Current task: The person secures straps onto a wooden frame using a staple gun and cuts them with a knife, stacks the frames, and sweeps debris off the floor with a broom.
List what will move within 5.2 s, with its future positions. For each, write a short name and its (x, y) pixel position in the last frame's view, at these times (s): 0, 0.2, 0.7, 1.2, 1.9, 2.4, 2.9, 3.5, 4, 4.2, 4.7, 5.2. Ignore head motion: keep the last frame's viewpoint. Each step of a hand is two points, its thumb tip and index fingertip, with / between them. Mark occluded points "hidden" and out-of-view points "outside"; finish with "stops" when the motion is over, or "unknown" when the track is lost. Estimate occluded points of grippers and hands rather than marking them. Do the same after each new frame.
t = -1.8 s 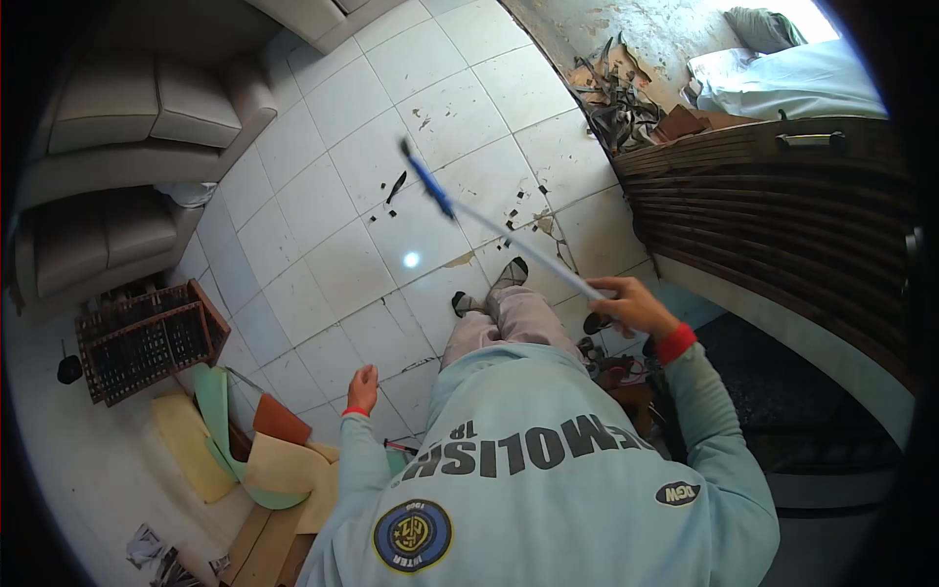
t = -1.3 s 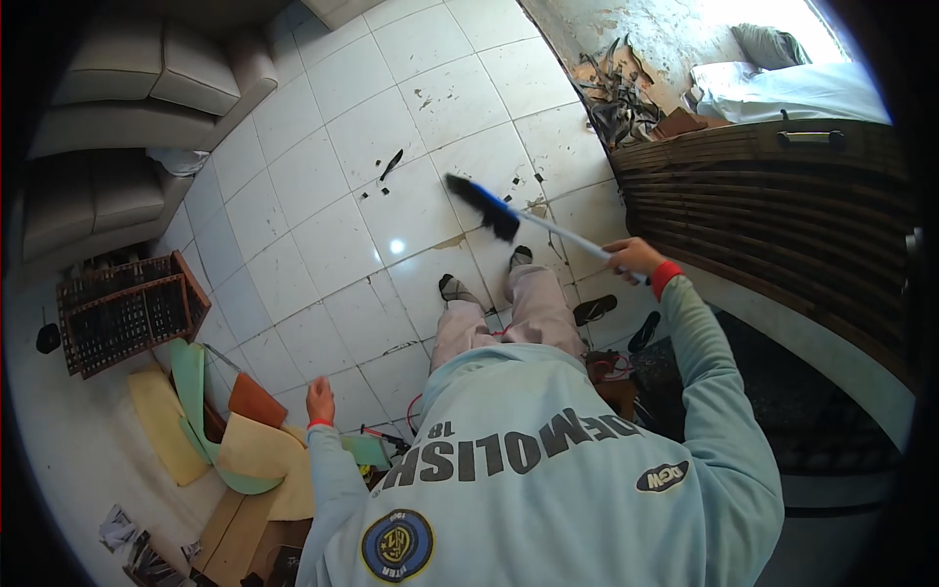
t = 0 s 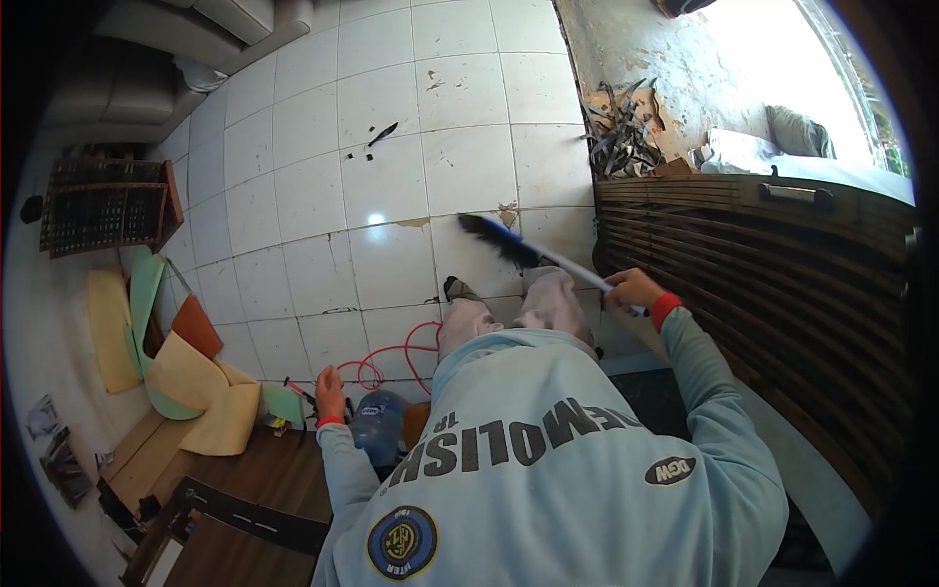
blue broom with black bristles: (540, 249) (583, 208) (620, 171) (334, 308) (382, 121) (597, 108) (365, 84) (439, 121) (577, 71) (420, 57) (415, 13) (518, 14)
left hand: (335, 370)/(333, 368) (364, 400)/(364, 401) (426, 390)/(420, 388) (358, 379)/(362, 379) (403, 414)/(399, 409) (225, 247)/(227, 249) (273, 292)/(278, 297) (237, 267)/(241, 273) (276, 220)/(276, 223) (282, 194)/(282, 199) (220, 188)/(223, 195) (261, 111)/(262, 121)
right hand: (609, 294)/(604, 282) (651, 258)/(646, 244) (632, 227)/(636, 222) (427, 287)/(426, 280) (453, 129)/(455, 128) (606, 141)/(605, 144) (463, 107)/(473, 107) (495, 156)/(500, 154) (609, 138)/(615, 133) (520, 91)/(516, 95) (449, 35)/(454, 38) (550, 31)/(554, 37)

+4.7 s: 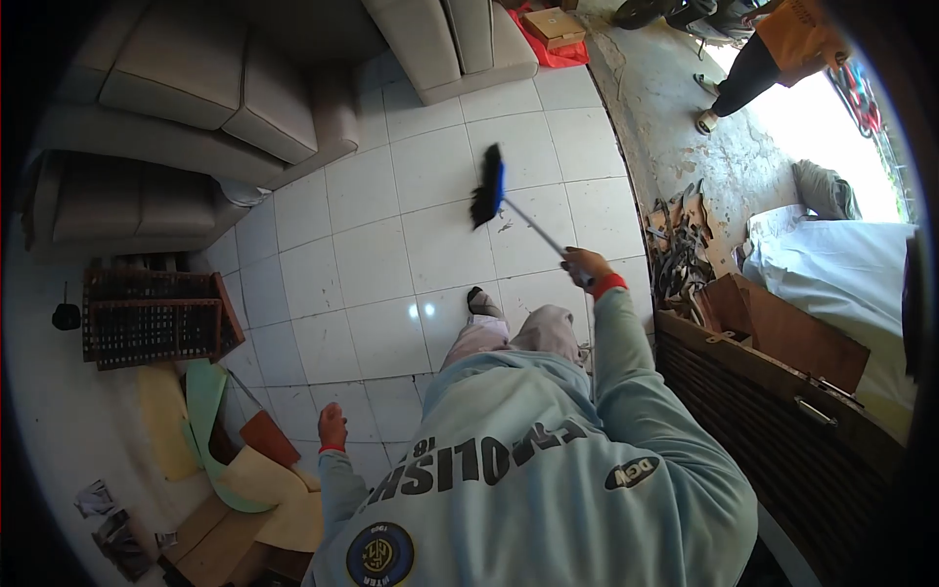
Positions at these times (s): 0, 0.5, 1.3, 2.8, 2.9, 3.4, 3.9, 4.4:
blue broom with black bristles: (519, 214) (631, 238) (215, 252) (360, 93) (360, 98) (347, 136) (347, 189) (357, 198)
left hand: (340, 404)/(339, 404) (367, 329)/(366, 331) (315, 366)/(321, 369) (272, 280)/(276, 288) (268, 267)/(272, 274) (240, 248)/(244, 247) (259, 287)/(265, 291) (249, 262)/(254, 265)
right hand: (563, 257)/(562, 249) (668, 287)/(667, 284) (250, 233)/(253, 231) (365, 130)/(372, 131) (360, 136)/(372, 136) (359, 175)/(370, 172) (380, 231)/(391, 231) (375, 250)/(385, 247)

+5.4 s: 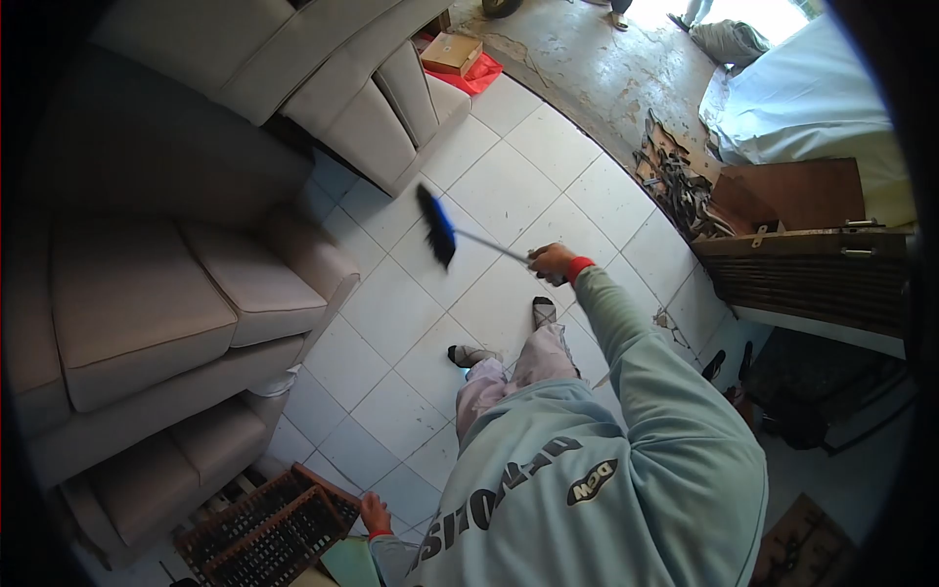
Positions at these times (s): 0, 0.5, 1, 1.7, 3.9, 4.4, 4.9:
blue broom with black bristles: (472, 238) (659, 179) (550, 117) (623, 103) (734, 134) (765, 166) (753, 128)
left hand: (373, 494)/(375, 493) (455, 435)/(452, 437) (384, 360)/(379, 364) (402, 155)/(393, 163) (534, 18)/(523, 26) (665, 19)/(659, 21) (691, 45)/(685, 47)
right hand: (532, 267)/(529, 263) (682, 220)/(680, 215) (593, 149)/(590, 149) (673, 146)/(669, 149) (729, 158)/(730, 160) (761, 166)/(753, 176) (731, 125)/(725, 125)

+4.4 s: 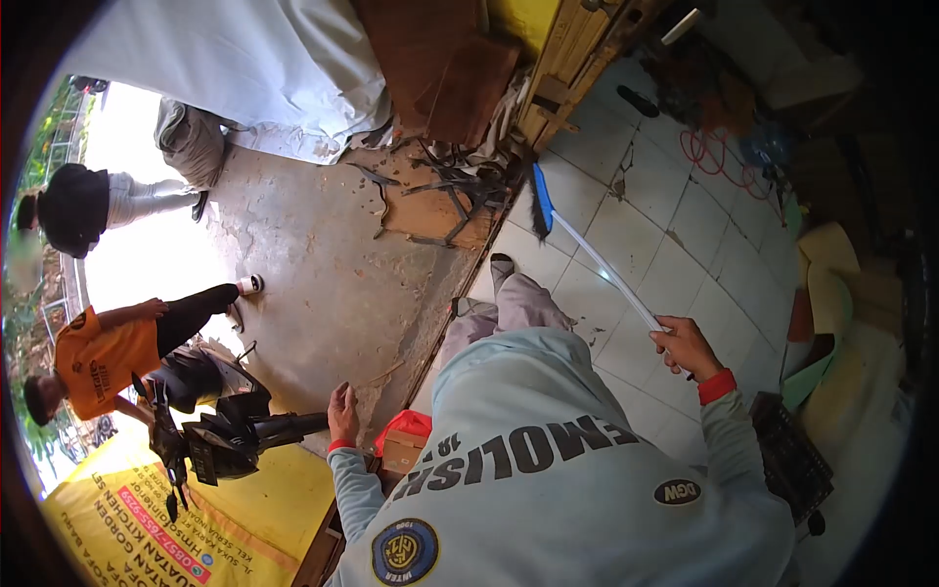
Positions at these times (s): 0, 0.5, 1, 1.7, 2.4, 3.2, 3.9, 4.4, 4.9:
blue broom with black bristles: (578, 239) (477, 224) (673, 356) (616, 342) (688, 347) (736, 470) (774, 411) (727, 363) (737, 440)
left hand: (351, 389)/(348, 384) (362, 337)/(359, 332) (351, 354)/(346, 351) (451, 344)/(450, 335) (544, 305)/(538, 302) (682, 344)/(673, 335) (723, 362)/(719, 353) (637, 349)/(630, 343) (627, 394)/(619, 384)
right hand: (651, 334)/(649, 324) (525, 300)/(523, 302) (638, 416)/(644, 414) (626, 435)/(628, 413) (680, 424)/(674, 410) (713, 470)/(710, 471) (752, 459)/(752, 450) (709, 407)/(707, 394) (706, 484)/(710, 477)

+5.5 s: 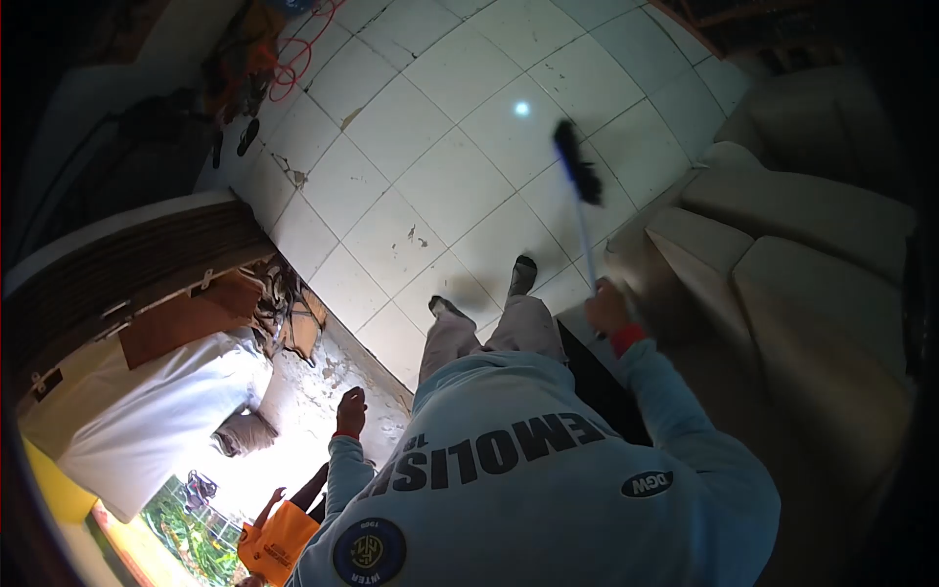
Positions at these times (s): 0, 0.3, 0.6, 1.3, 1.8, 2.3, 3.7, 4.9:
blue broom with black bristles: (580, 208) (405, 319) (498, 124) (334, 95) outside outside outside (153, 123)
left hand: (359, 390)/(360, 390) (345, 329)/(347, 323) (364, 361)/(363, 357) (263, 148)/(263, 150) (344, 190)/(339, 186) (299, 57)/(298, 54) (327, 60)/(340, 68) (248, 195)/(264, 197)
right hand: (593, 297)/(595, 289) (496, 334)/(492, 317) (596, 239)/(599, 216) (399, 103)/(405, 106) outside outside outside (159, 85)/(162, 85)

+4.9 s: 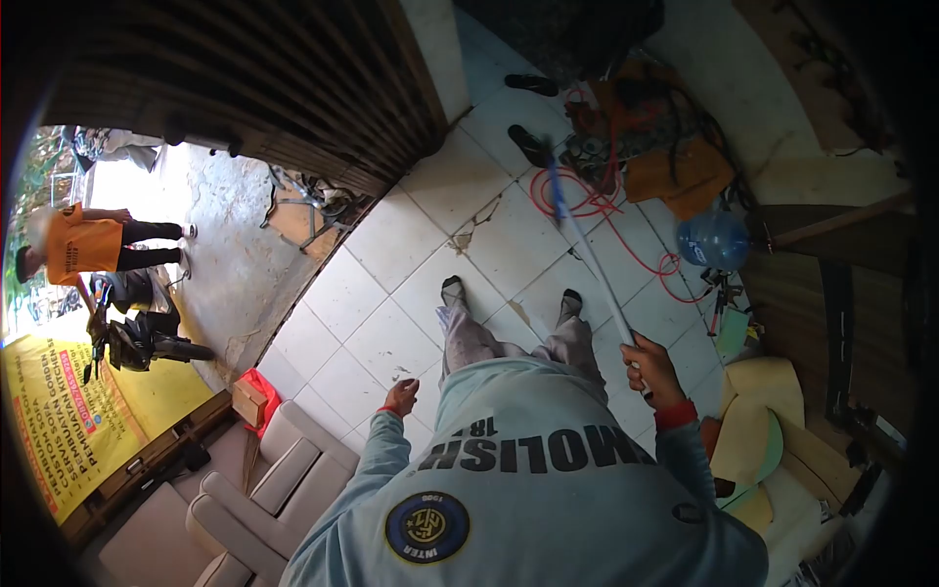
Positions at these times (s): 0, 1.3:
blue broom with black bristles: (582, 244) (601, 324)
left hand: (415, 381)/(414, 384) (565, 354)/(572, 319)
right hand: (627, 348)/(623, 345) (631, 403)/(623, 403)

